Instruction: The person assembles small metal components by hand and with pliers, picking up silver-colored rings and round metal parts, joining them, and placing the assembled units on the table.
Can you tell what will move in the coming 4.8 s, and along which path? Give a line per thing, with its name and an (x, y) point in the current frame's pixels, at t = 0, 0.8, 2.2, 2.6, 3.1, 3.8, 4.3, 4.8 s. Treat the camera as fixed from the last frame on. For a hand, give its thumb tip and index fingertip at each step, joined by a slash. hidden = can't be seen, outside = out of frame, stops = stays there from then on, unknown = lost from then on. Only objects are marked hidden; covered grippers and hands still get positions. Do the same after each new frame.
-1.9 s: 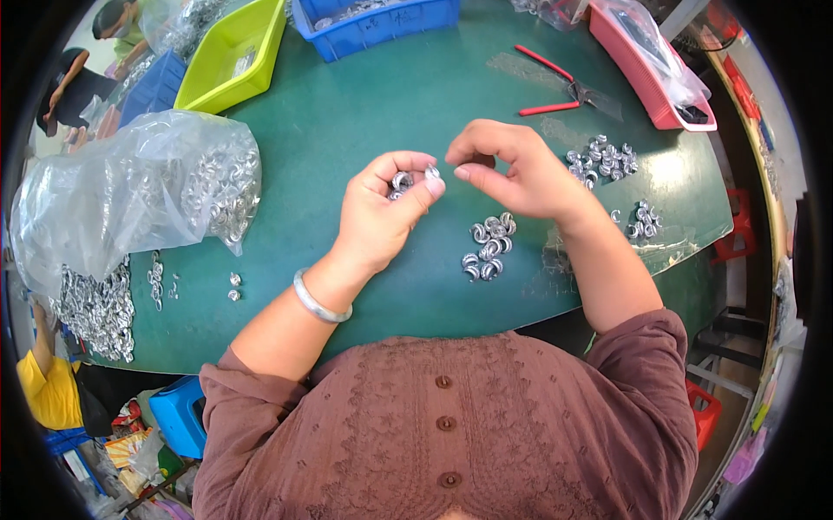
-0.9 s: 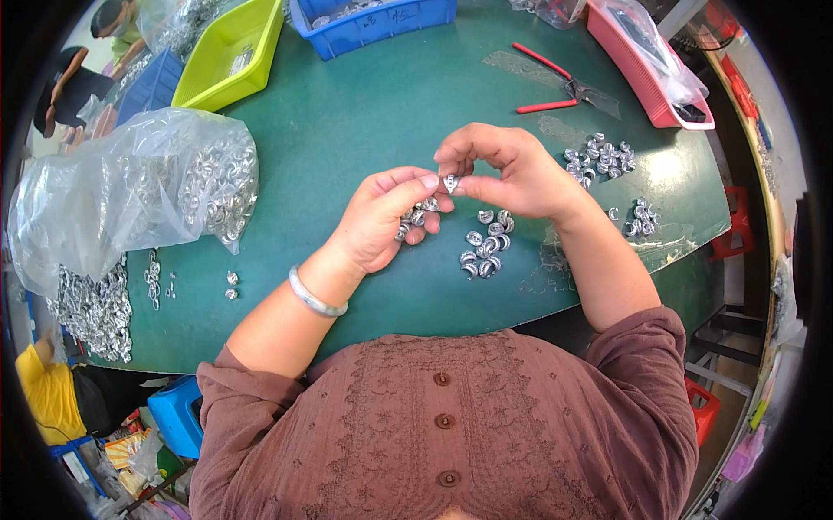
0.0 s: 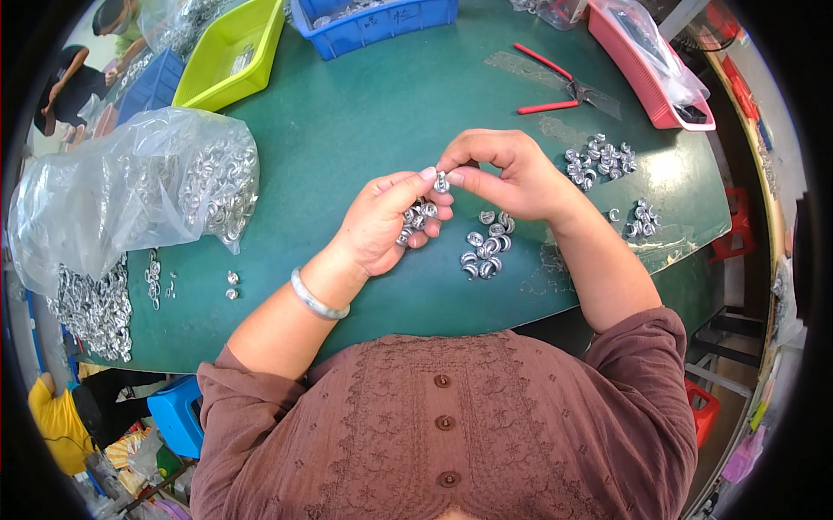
red-handled pliers: (561, 86) (561, 86) (540, 101) (559, 78) (542, 129) (485, 187) (462, 194) (462, 198)
round silver metal part: (441, 183) (439, 180) (429, 175) stops
left hand: (427, 167)/(442, 196) (424, 166)/(437, 191) (421, 168)/(435, 180) stops
right hand: (457, 178)/(449, 173) (453, 192)/(443, 172) (556, 116)/(540, 84) (547, 89)/(568, 55) (543, 76)/(535, 87) (481, 147)/(473, 142) (460, 157)/(457, 151) (454, 158)/(456, 153)

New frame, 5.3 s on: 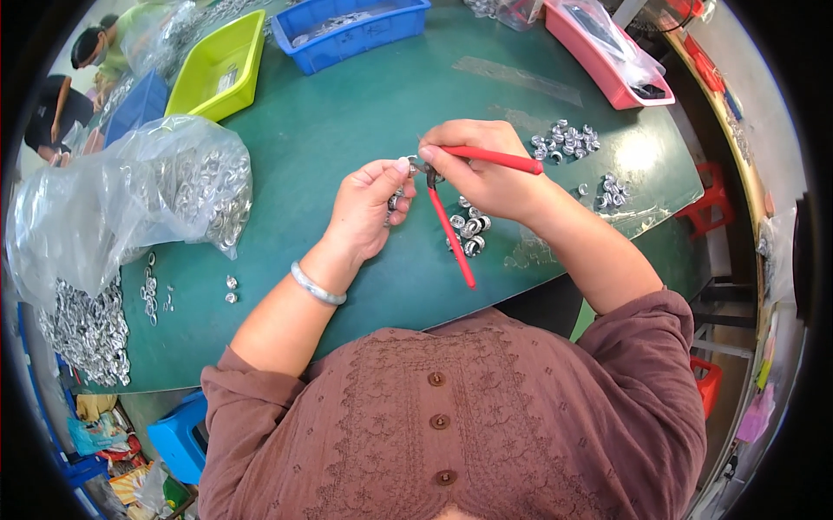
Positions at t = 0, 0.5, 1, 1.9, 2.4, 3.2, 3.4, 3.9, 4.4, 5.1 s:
red-handled pliers: (446, 175) (450, 183) (458, 186) (458, 187) (465, 190) stops
round silver metal part: (411, 164) (409, 167) (413, 172) (412, 173) (431, 178) (441, 174) (441, 176) (443, 175) (437, 172) (416, 173)
left hand: (403, 162)/(409, 174) (401, 162)/(407, 174) (408, 166)/(411, 181) (402, 167)/(411, 181) (425, 178)/(425, 186) (434, 171)/(430, 188) (436, 172)/(432, 189) (435, 171)/(435, 188) (429, 171)/(430, 184) (407, 170)/(417, 183)
right hand: (430, 153)/(430, 152) (430, 164)/(431, 159) (433, 173)/(435, 167) (433, 171)/(434, 163) (443, 176)/(443, 173) (455, 174)/(455, 171) (453, 175)/(454, 172) (456, 173)/(455, 169) (455, 167)/(455, 164) (446, 165)/(446, 162)

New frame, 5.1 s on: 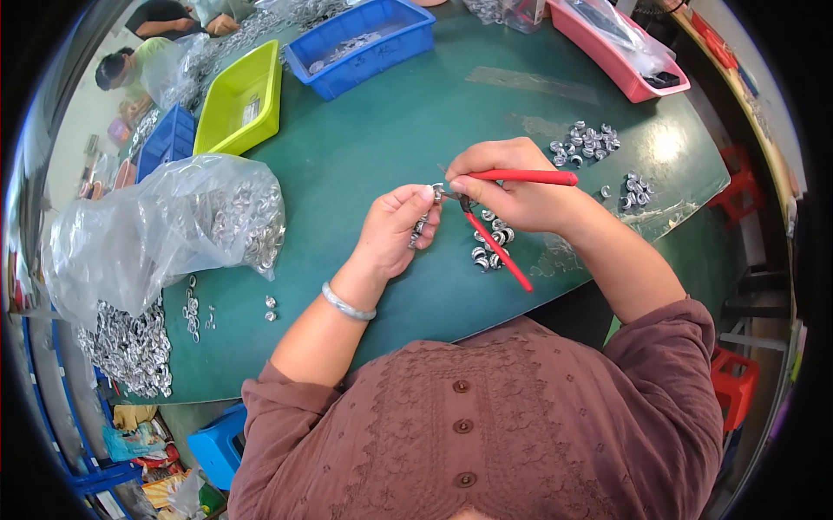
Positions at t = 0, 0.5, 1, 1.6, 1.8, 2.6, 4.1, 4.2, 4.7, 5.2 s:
red-handled pliers: (482, 200) (479, 203) (476, 203) (476, 203) (476, 205) (477, 205) (512, 145) (523, 123) (528, 104) (505, 113)
round silver metal part: (437, 191) (440, 192) (439, 194) (436, 196) (434, 195) (434, 197) (420, 182) (418, 182) (419, 180) (416, 174)
right hand: (461, 183)/(462, 179) (458, 188)/(461, 186) (455, 186)/(457, 184) (452, 185)/(453, 180) (451, 189)/(452, 184) (451, 191)/(452, 185) (496, 125)/(493, 124) (506, 98)/(504, 97) (533, 85)/(530, 89) (499, 90)/(492, 95)

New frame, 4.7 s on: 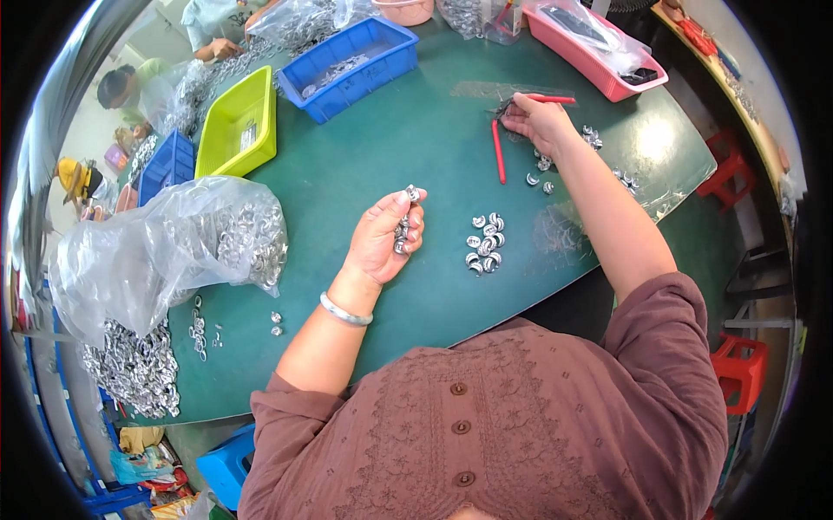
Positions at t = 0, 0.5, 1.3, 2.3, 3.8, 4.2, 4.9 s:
red-handled pliers: (512, 114) (487, 124) (444, 180) (433, 194) (453, 192) (456, 188) (495, 128)
round silver metal part: (411, 194) (408, 189) (410, 186) (406, 186) (429, 187) (431, 190) (404, 185)
left hand: (403, 195)/(420, 196) (400, 190)/(416, 191) (403, 189)/(414, 195) (398, 188)/(405, 197) (423, 188)/(431, 194) (424, 190)/(432, 196) (395, 188)/(414, 188)
right hand: (515, 95)/(512, 99) (480, 103)/(474, 108) (437, 165)/(434, 164) (432, 175)/(428, 169) (458, 163)/(452, 167) (459, 157)/(455, 165) (506, 104)/(501, 113)

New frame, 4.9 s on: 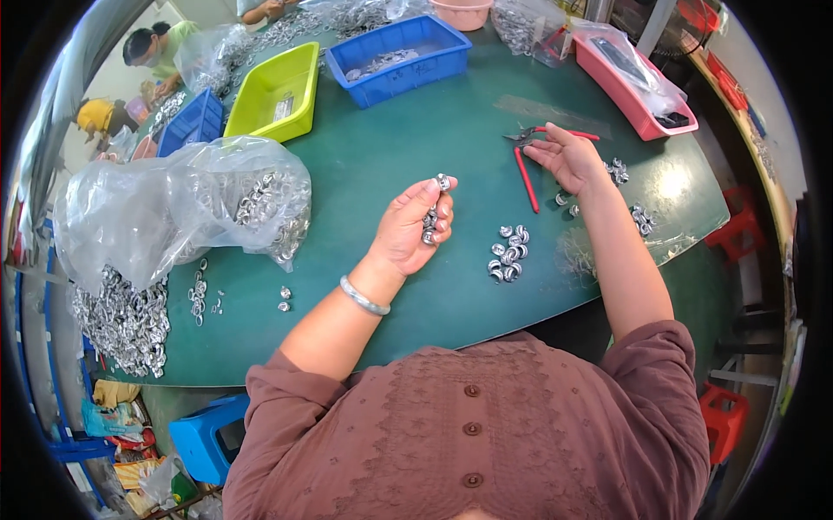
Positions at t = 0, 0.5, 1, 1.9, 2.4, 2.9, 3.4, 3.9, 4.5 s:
handful of silver metal parts: (429, 225) (428, 214) (432, 220) (447, 227) (450, 226) (452, 224) (397, 189) (226, 182) hidden
round silver metal part: (442, 182) (464, 195) (470, 200) (473, 212) (474, 212) (474, 212) (421, 171) hidden hidden
left hand: (434, 183)/(451, 186) (458, 201)/(460, 183) (468, 211)/(466, 192) (481, 220)/(475, 204) (487, 224)/(478, 209) (490, 222)/(474, 216) (434, 181)/(420, 172) (249, 183)/(240, 179) (365, 190)/(364, 177)
right hand: (547, 123)/(539, 131) (484, 198)/(473, 201) (483, 198)/(470, 201) unknown

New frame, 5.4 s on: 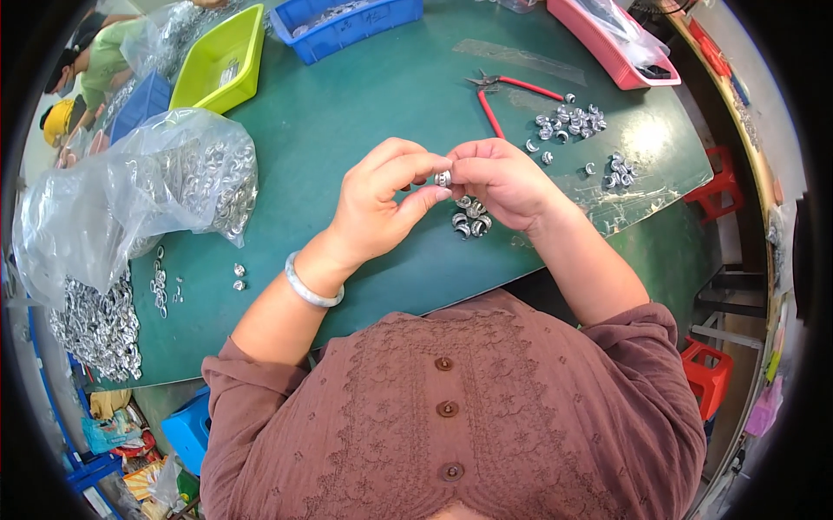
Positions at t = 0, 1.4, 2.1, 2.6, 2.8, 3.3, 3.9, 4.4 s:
round silver metal part: (442, 178) (400, 186) (399, 192) (400, 195) (401, 197) (402, 200) (404, 197) (405, 193)
round silver metal part: (463, 200) (463, 200) (446, 174) (428, 162) (430, 165) (434, 159) (426, 162) (417, 188)
left hand: (442, 189)/(444, 165) (406, 168)/(422, 157) (441, 193)/(435, 174) (415, 160)/(421, 165) (413, 158)/(421, 170) (416, 153)/(425, 170) (414, 156)/(436, 177) (411, 168)/(435, 165)
right hand: (448, 167)/(444, 176) (470, 194)/(465, 188) (453, 165)/(449, 169) (451, 171)/(436, 149) (445, 176)/(428, 151) (440, 167)/(432, 157) (477, 151)/(463, 145) (502, 186)/(489, 175)

